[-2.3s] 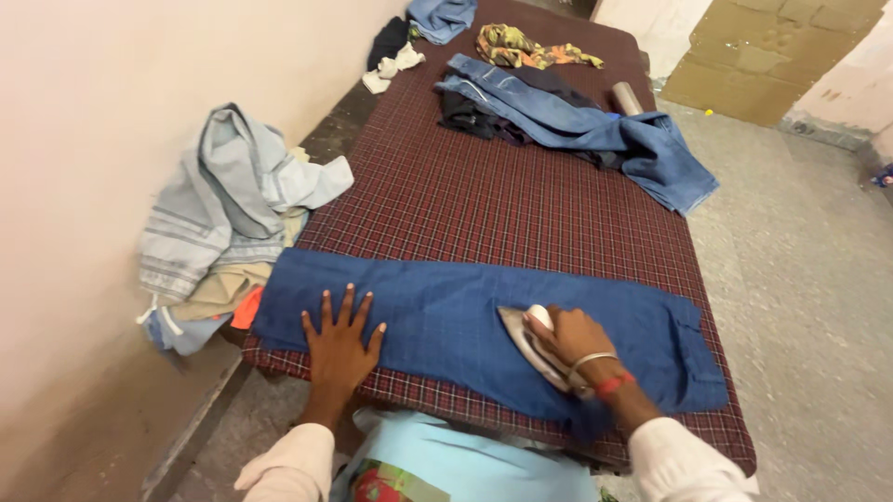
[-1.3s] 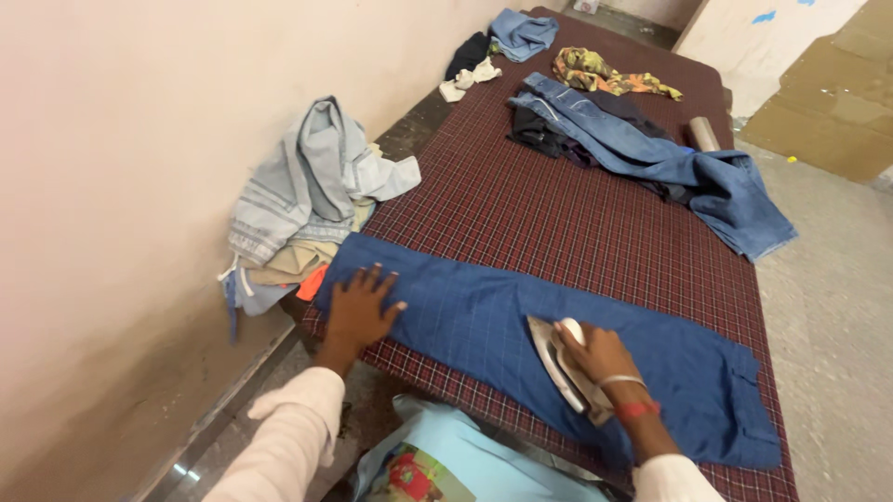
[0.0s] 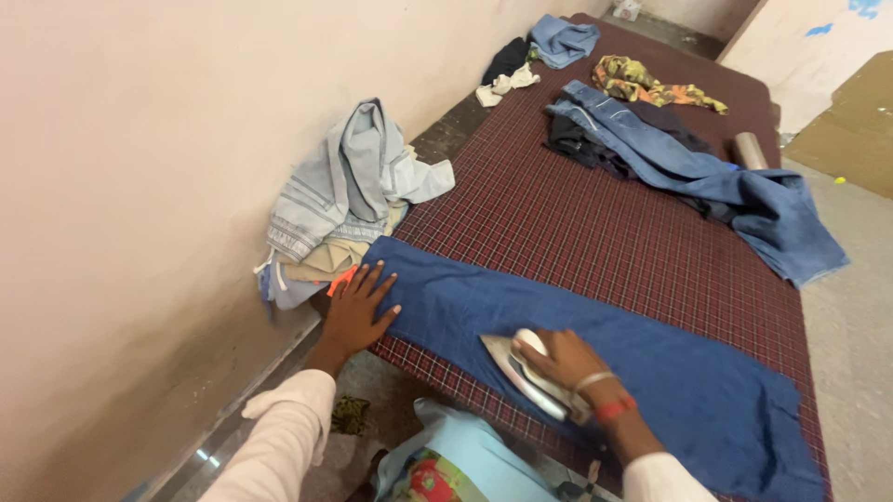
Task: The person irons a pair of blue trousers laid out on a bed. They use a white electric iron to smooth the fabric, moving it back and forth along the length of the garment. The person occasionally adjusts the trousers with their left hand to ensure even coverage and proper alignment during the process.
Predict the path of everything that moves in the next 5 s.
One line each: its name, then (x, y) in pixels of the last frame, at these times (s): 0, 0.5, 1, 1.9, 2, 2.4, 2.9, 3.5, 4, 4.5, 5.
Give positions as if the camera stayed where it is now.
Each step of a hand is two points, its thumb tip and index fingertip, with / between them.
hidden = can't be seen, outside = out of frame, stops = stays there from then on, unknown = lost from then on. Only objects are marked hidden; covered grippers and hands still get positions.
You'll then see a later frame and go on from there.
white electric iron: (530, 374) (495, 374) (426, 285) (670, 413) (670, 419) (566, 366) (506, 311) (685, 461) outside (695, 459) (690, 442)
left hand: (397, 310)/(393, 275) (373, 314)/(380, 280) (369, 311)/(374, 269) (400, 303)/(384, 270) (404, 302)/(386, 268) (408, 310)/(399, 283) (397, 313)/(394, 289) (397, 316)/(394, 290) (521, 423)/(541, 393) outside (598, 397)/(595, 356)
right hand: (515, 341)/(522, 348) (479, 350)/(497, 352) (406, 253)/(431, 260) (673, 368)/(688, 385) (669, 372)/(683, 389) (554, 339)/(577, 352) (495, 281)/(517, 303) (687, 420)/(701, 432) outside/(758, 487) (719, 449)/(709, 432) (701, 433)/(736, 419)

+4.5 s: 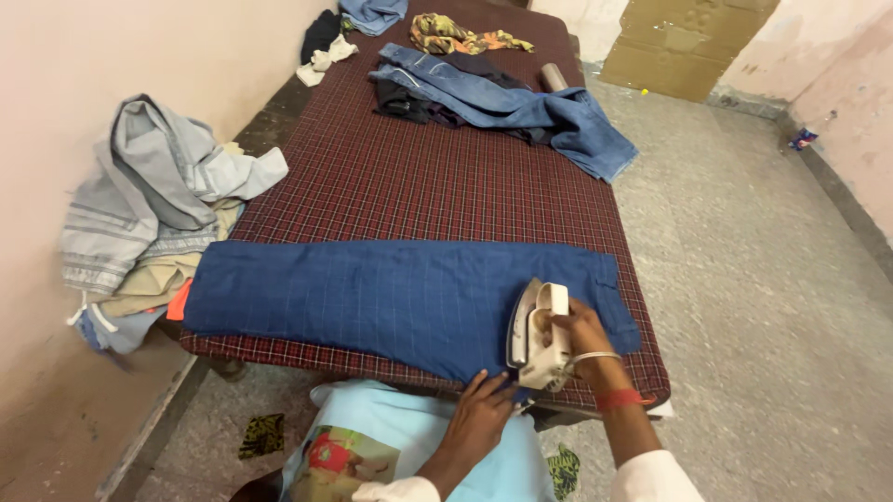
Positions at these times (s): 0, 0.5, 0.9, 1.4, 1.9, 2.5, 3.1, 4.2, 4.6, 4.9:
white electric iron: (539, 332) (531, 320) (539, 285) (531, 298) (483, 290) (471, 291) (448, 280) (430, 295) (414, 264) (443, 301)
left hand: (508, 412)/(511, 407) (451, 313)/(440, 280) (435, 306)/(421, 272) (416, 308)/(407, 274) (396, 313)/(389, 279) (394, 309)/(385, 276) stops
right hand: (551, 316)/(545, 307) (536, 309)/(558, 288) (544, 276)/(567, 256) (531, 283)/(553, 264) (486, 277)/(503, 256) (472, 280)/(489, 256) (450, 268)/(463, 244) (431, 288)/(442, 260) (415, 253)/(427, 227) (447, 291)/(457, 265)

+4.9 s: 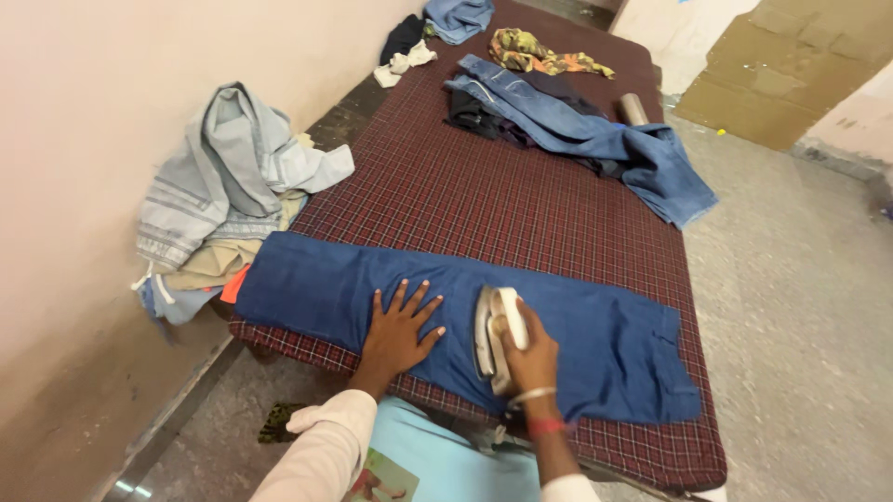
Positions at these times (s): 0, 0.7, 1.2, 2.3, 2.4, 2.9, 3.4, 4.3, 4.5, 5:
white electric iron: (500, 335) (557, 314) (558, 332) (602, 322) (599, 329) (550, 368) (527, 303) (605, 394) (690, 424) (694, 438)
left hand: (441, 331)/(438, 295) (441, 331)/(438, 295) (444, 330)/(441, 295) (446, 330)/(442, 295) (446, 330)/(443, 295) (446, 329)/(442, 294) (445, 329)/(440, 293) (461, 361)/(461, 331) (518, 431)/(523, 390) (541, 381)/(541, 371)
right hand: (505, 326)/(519, 299) (562, 303)/(581, 282) (560, 323)/(580, 302) (607, 310)/(635, 298) (603, 319)/(631, 303) (555, 365)/(574, 337) (533, 298)/(549, 273) (620, 396)/(642, 369) (710, 426)/(747, 414) (707, 429)/(741, 427)

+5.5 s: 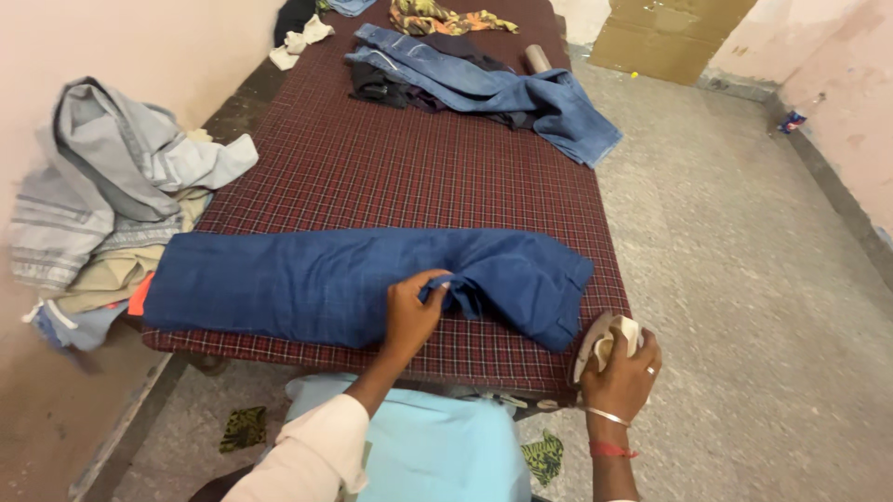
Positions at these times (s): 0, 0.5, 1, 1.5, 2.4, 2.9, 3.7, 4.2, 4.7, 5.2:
dark blue checked trousers: (377, 286) (379, 293) (407, 292) (411, 293) (404, 296) (426, 334) (402, 272) (391, 278) (388, 274) (391, 245)
left hand: (447, 280)/(447, 270) (349, 373)/(346, 322) (234, 332)/(218, 299) (184, 305)/(147, 296) (147, 296)/(133, 279) outside (200, 267)/(157, 250) (256, 256)/(245, 220) (417, 249)/(413, 231) (383, 171)/(366, 147)
right hand: (597, 357)/(616, 322) (526, 353)/(562, 315) (645, 315)/(648, 305) (626, 339)/(639, 317) (625, 354)/(626, 338) (718, 263)/(725, 250) (555, 309)/(589, 296) (561, 283)/(590, 282) (561, 251)/(575, 263) (567, 242)/(588, 263)

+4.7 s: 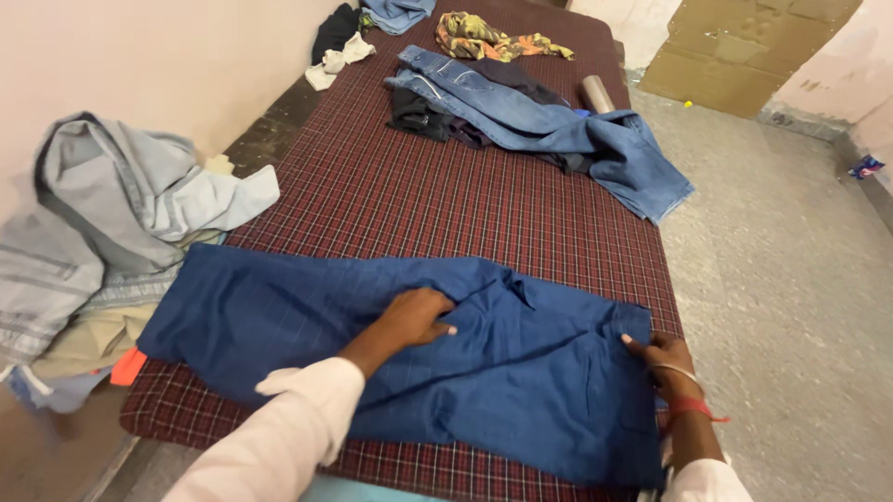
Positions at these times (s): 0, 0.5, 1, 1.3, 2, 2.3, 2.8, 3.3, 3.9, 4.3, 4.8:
dark blue checked trousers: (419, 349) (426, 314) (441, 319) (436, 336) (409, 373) (405, 367) (400, 360) (392, 356) (398, 356) (389, 356) (396, 364)
left hand: (457, 333)/(452, 308) (424, 242)/(407, 213) (226, 321)/(187, 321) (161, 306)/(152, 312) (188, 324)/(176, 290) (243, 307)/(242, 282) (222, 301)/(221, 290) (209, 278)/(206, 262) (435, 282)/(424, 267) (446, 281)/(449, 271) (426, 368)/(421, 342)
right hand: (622, 338)/(637, 351) (628, 325)/(650, 349) (632, 367)/(643, 368) (661, 383)/(670, 386) (628, 363)/(650, 330) (619, 345)/(632, 323) (626, 324)/(640, 316) (620, 317)/(655, 303) (537, 380)/(564, 343) (536, 387)/(562, 352) (565, 388)/(589, 363)

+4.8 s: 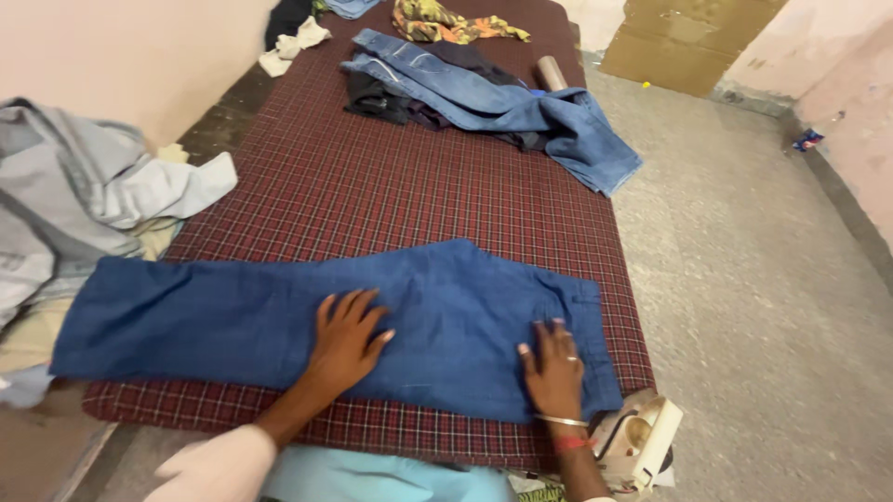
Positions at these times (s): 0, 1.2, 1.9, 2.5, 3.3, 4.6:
white electric iron: (638, 438) (638, 438) (638, 438) (636, 453) outside (531, 368)
dark blue checked trousers: (360, 332) (371, 337) (373, 350) stops
left hand: (389, 334)/(383, 310) (86, 337)/(58, 345) (110, 345)/(50, 337) (509, 400)/(511, 371) (600, 418)/(612, 376) (332, 345)/(314, 307)
right hand: (524, 346)/(545, 322) (597, 363)/(628, 378) (618, 365)/(641, 362) (644, 424)/(682, 408) outside/(830, 471) (543, 359)/(534, 308)

